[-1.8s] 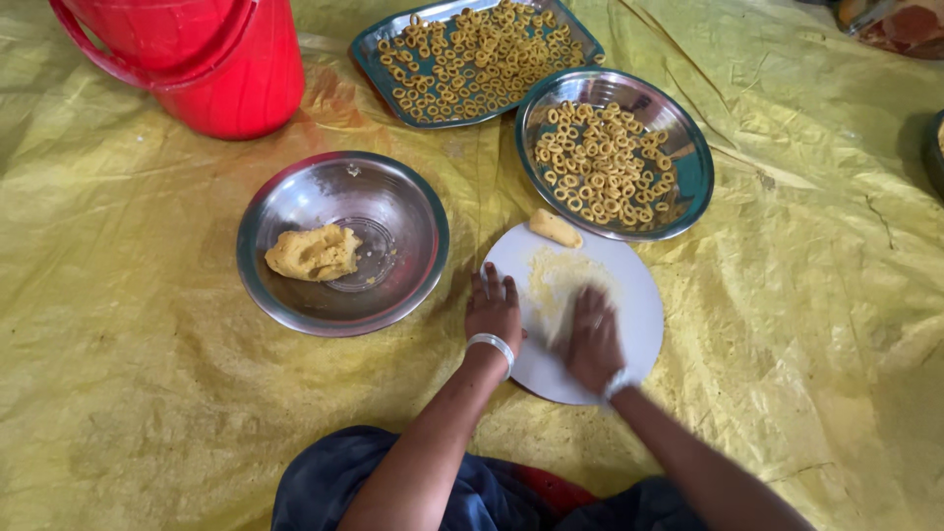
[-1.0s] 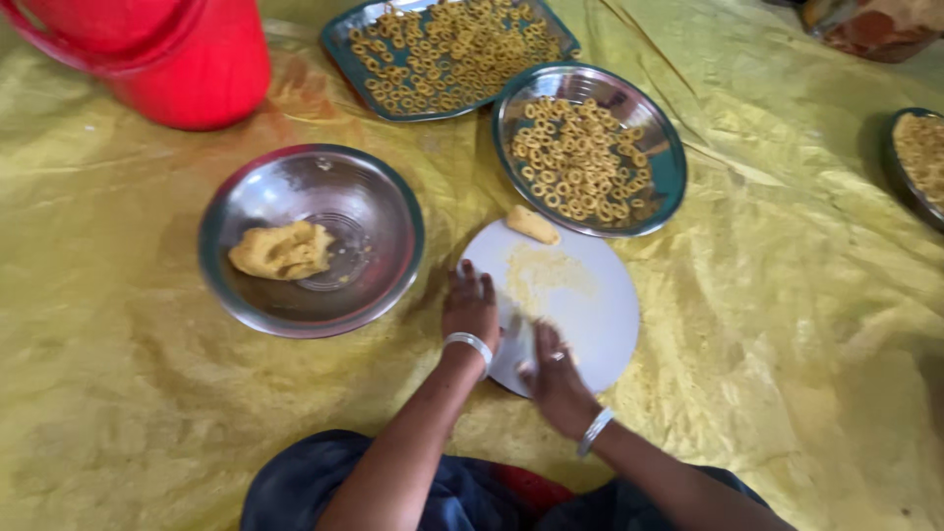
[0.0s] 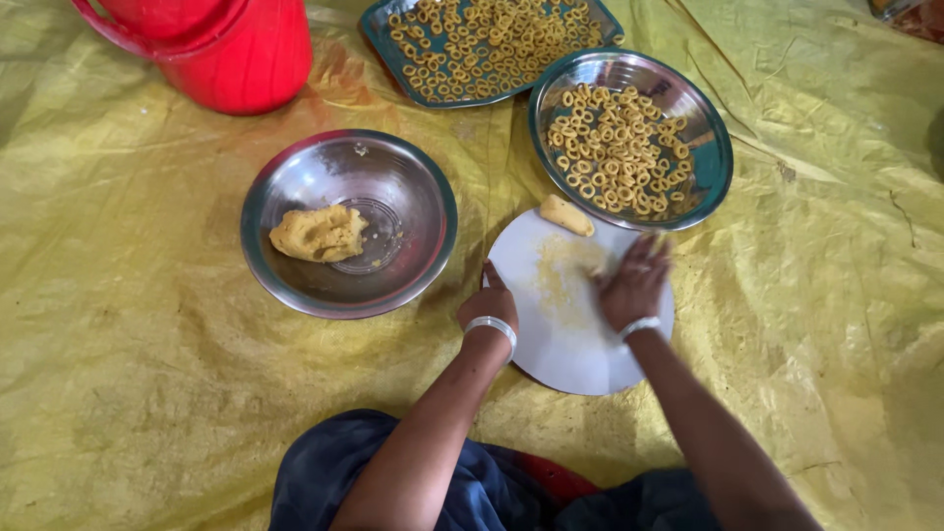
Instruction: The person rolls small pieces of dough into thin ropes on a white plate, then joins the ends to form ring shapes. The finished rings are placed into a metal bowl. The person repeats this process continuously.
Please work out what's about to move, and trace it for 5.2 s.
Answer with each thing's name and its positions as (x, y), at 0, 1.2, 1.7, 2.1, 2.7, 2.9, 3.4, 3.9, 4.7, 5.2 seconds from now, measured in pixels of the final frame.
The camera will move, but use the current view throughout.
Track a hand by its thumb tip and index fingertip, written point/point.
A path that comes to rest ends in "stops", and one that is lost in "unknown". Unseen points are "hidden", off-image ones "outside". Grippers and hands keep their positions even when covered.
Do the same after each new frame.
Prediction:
thin dough rope: (588, 274) (564, 301) (601, 256) (603, 270) (589, 260) (572, 273) (588, 253) (591, 251) (580, 273) (565, 277)
left hand: (498, 308)/(479, 258) (506, 309)/(480, 254) (502, 297)/(482, 256) (522, 288)/(507, 287) (521, 283)/(509, 284) (522, 283)/(508, 282) (523, 283)/(510, 278) (519, 282)/(508, 274) (536, 279)/(524, 254) (525, 275)/(513, 240)
right hand: (586, 266)/(644, 231) (556, 302)/(598, 261) (603, 268)/(655, 237) (604, 274)/(659, 241) (597, 270)/(650, 235) (570, 295)/(617, 256) (595, 271)/(646, 237) (597, 264)/(646, 226) (601, 268)/(653, 231) (561, 296)/(607, 250)

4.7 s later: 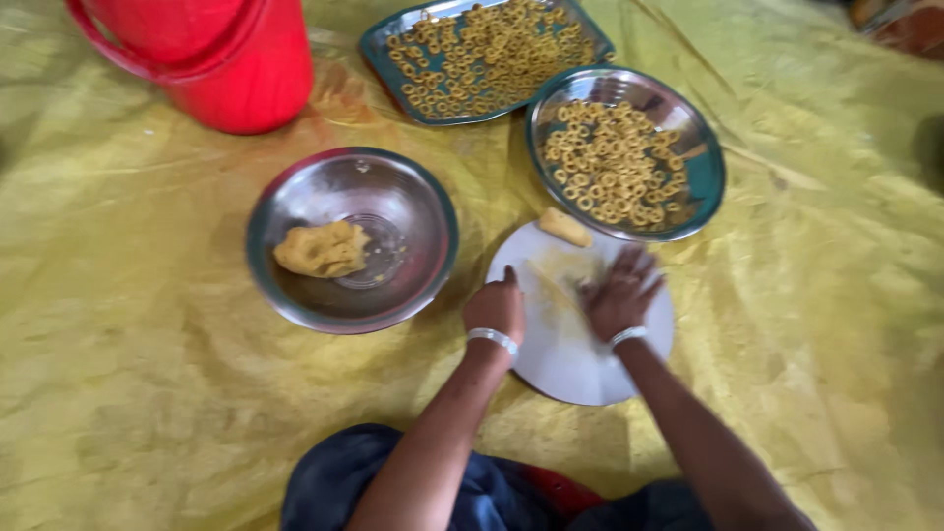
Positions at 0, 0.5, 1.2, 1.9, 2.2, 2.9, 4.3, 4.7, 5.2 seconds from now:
thin dough rope: (561, 288) (546, 292) (546, 295) (544, 344) (541, 344) (541, 356) (539, 338) (544, 315) (536, 309)
left hand: (518, 294)/(506, 269) (507, 290)/(495, 255) (506, 286)/(489, 250) (487, 306)/(499, 273) (483, 314)/(498, 296) (487, 324)/(491, 320) (492, 328)/(500, 299) (493, 327)/(499, 299) (497, 310)/(497, 288)
right hand: (580, 284)/(630, 247) (542, 311)/(586, 266) (564, 277)/(604, 236) (565, 401)/(611, 355) (577, 402)/(586, 369) (603, 393)/(601, 386) (536, 394)/(575, 341) (544, 359)/(578, 310) (540, 340)/(573, 298)

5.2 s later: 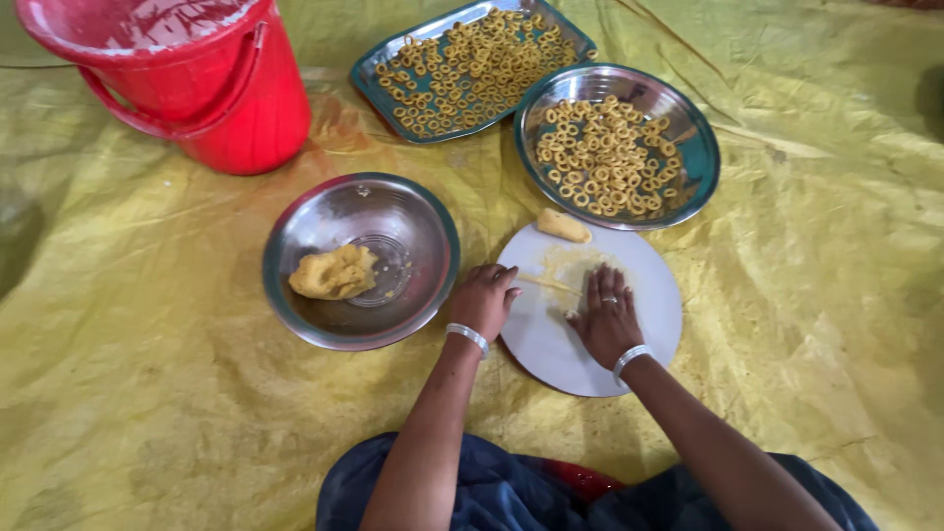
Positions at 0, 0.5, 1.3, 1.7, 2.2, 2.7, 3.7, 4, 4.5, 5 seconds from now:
thin dough rope: (559, 288) (550, 329) (562, 284) (563, 300) (560, 312) (577, 288) stops
left hand: (519, 292)/(516, 272) (518, 291)/(514, 268) (516, 290)/(513, 271) (518, 290)/(515, 271) (516, 291)/(512, 270) (515, 290)/(512, 271) (496, 348)/(497, 336) (484, 355)/(487, 340) (520, 365)/(528, 349) (503, 352)/(508, 334)
right hand: (569, 317)/(595, 272) (564, 360)/(590, 308) (586, 321)/(619, 276) (579, 336)/(609, 292) (571, 370)/(595, 315) (662, 327)/(670, 321) (683, 317)/(681, 326) (701, 318)/(700, 321) (701, 322)/(688, 320) (698, 322)/(691, 328)

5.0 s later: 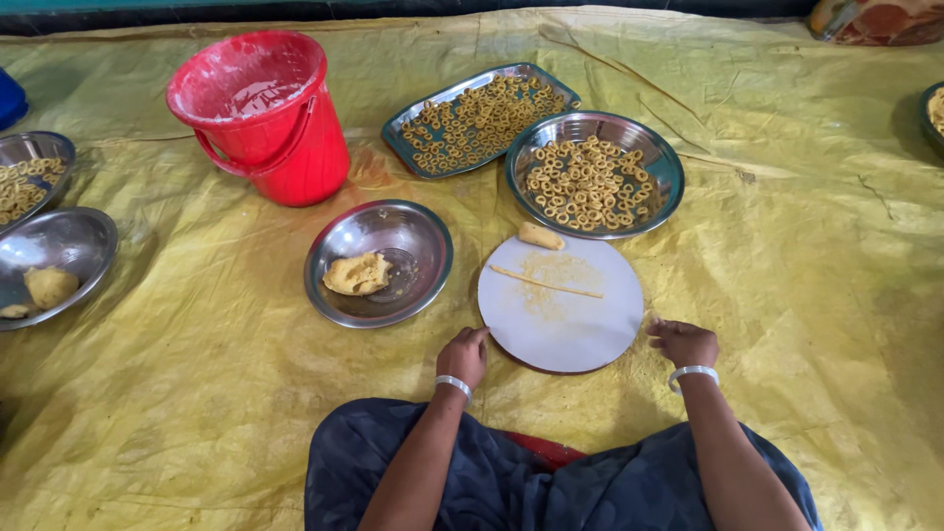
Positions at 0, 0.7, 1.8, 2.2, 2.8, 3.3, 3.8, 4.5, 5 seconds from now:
thin dough rope: (544, 285) (544, 285) (527, 291) (518, 286) (519, 292) (549, 282) (555, 295) (554, 289) (549, 286)
left hand: (482, 345)/(486, 330) (494, 335)/(489, 334) (500, 303)/(508, 289) (508, 310)/(520, 293) (545, 318)/(551, 322) (548, 292)/(548, 275) (541, 300)/(547, 299) (536, 292)/(528, 278) (534, 296)/(535, 286)
right hand: (657, 319)/(654, 326) (647, 326)/(648, 317) (543, 331)/(568, 294) (533, 330)/(560, 291) (572, 313)/(572, 311) (563, 312)/(563, 306) (573, 297)/(567, 299) (573, 286)/(562, 283) (554, 302)/(556, 295)

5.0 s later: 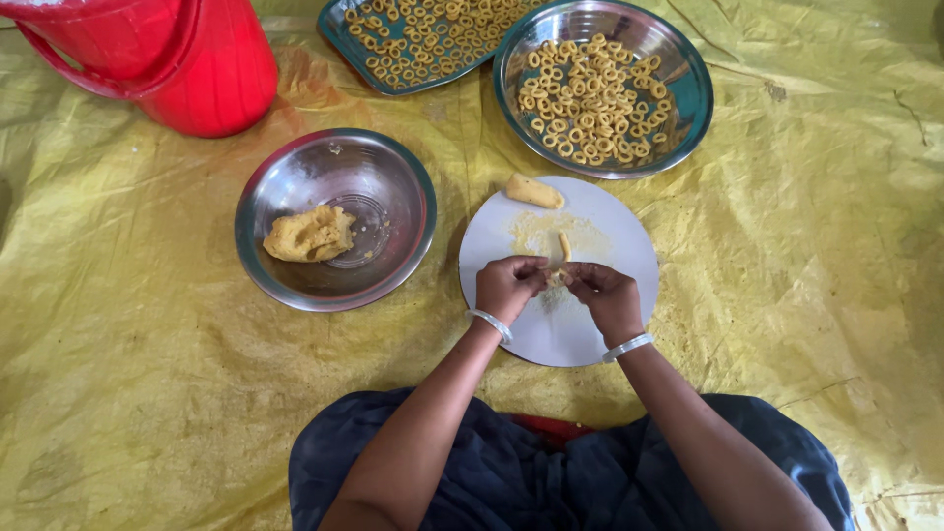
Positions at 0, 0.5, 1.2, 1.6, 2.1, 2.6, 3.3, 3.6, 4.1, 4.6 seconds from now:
thin dough rope: (563, 260) (557, 264) (559, 262) (557, 264) (557, 267) (559, 271) (554, 277) (549, 280) (523, 258) (547, 276)
left hand: (544, 273)/(544, 258) (538, 281)/(542, 251) (543, 290)/(542, 251) (540, 295)/(534, 253) (533, 294)/(530, 259) (533, 282)/(536, 269) (542, 286)/(543, 284) (514, 274)/(517, 266) (501, 270)/(503, 255) (547, 295)/(543, 276)
right hand: (568, 279)/(569, 269) (554, 286)/(562, 264) (556, 287)/(558, 268) (565, 283)/(552, 272) (567, 282)/(562, 274) (593, 266)/(590, 243) (556, 300)/(545, 300) (589, 247)/(584, 237) (518, 269)/(531, 247) (581, 264)/(578, 249)

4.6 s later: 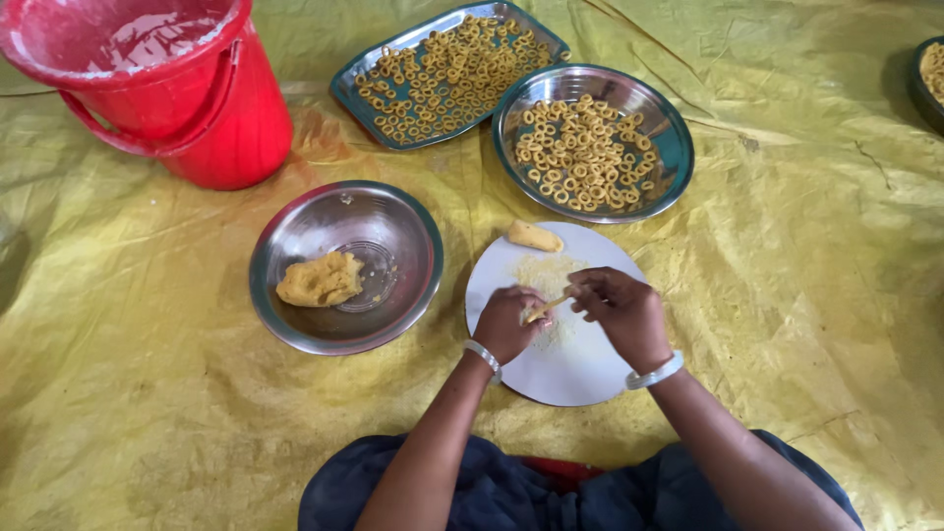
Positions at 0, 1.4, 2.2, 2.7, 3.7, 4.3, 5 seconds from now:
thin dough rope: (549, 305) (544, 311) (535, 312) (535, 312) (535, 312) (529, 302) (537, 316)
left hand: (549, 324)/(544, 307) (495, 299)/(500, 293) (493, 288)/(491, 264) (472, 249)/(435, 216) (341, 245)/(344, 231) (443, 262)/(439, 242) (454, 261)/(450, 240)
right hand: (580, 293)/(577, 279) (595, 262)/(590, 250) (548, 226)/(554, 213) (549, 232)/(552, 227) (581, 284)/(562, 273) (511, 352)/(532, 296) (500, 369)/(512, 308)

